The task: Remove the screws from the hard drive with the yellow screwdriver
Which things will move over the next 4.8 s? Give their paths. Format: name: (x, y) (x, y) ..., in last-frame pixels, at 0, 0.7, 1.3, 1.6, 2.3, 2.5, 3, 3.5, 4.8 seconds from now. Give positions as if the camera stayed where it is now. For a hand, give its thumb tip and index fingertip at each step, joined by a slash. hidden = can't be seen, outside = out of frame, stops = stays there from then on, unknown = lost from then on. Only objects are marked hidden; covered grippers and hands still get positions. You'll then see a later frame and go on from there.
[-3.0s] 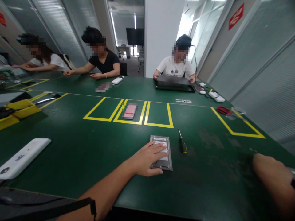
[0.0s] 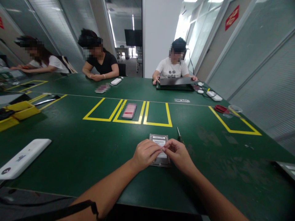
left hand: (160, 151)/(162, 150) (160, 150)/(160, 149) (157, 147)/(158, 149) (160, 146)/(160, 147) (169, 149)/(168, 149) (170, 150)/(169, 149) (170, 150)/(168, 151) (169, 149)/(169, 150) (167, 148)/(168, 151)
right hand: (162, 148)/(165, 149) (166, 149)/(164, 149) (179, 143)/(180, 139) stops

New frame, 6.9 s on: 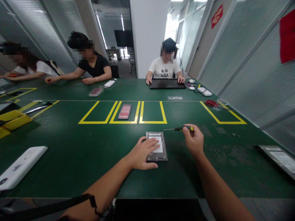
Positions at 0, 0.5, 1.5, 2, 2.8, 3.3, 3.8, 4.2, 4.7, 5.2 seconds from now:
yellow and black screwdriver: (180, 129) (181, 129) (173, 129) (171, 130) (169, 131) (168, 132) stops
left hand: (157, 168)/(161, 146) (153, 163)/(159, 146) stops
right hand: (185, 128)/(184, 126) (189, 125)/(187, 124) (175, 125)/(175, 122) (170, 127)/(171, 124) (168, 129)/(169, 126) (165, 132)/(168, 122) (168, 128)/(170, 126) (169, 124)/(167, 124) (169, 126)/(168, 125) (167, 127)/(169, 126)

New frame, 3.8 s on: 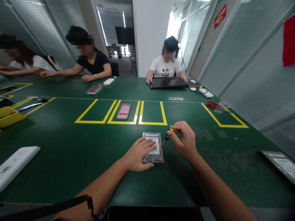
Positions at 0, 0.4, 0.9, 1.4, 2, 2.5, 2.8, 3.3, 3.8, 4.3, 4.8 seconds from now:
left hand: (152, 166)/(157, 148) (152, 166)/(157, 147) (152, 166)/(157, 147) (153, 166)/(158, 148) (153, 166)/(158, 148) (154, 166)/(157, 148) (154, 163)/(158, 147) (154, 159)/(157, 148) stops

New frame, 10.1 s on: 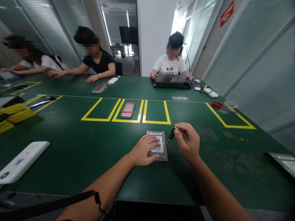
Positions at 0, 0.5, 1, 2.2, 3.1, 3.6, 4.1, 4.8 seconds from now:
left hand: (158, 157)/(161, 146) (159, 156)/(161, 146) (163, 148)/(165, 144) stops

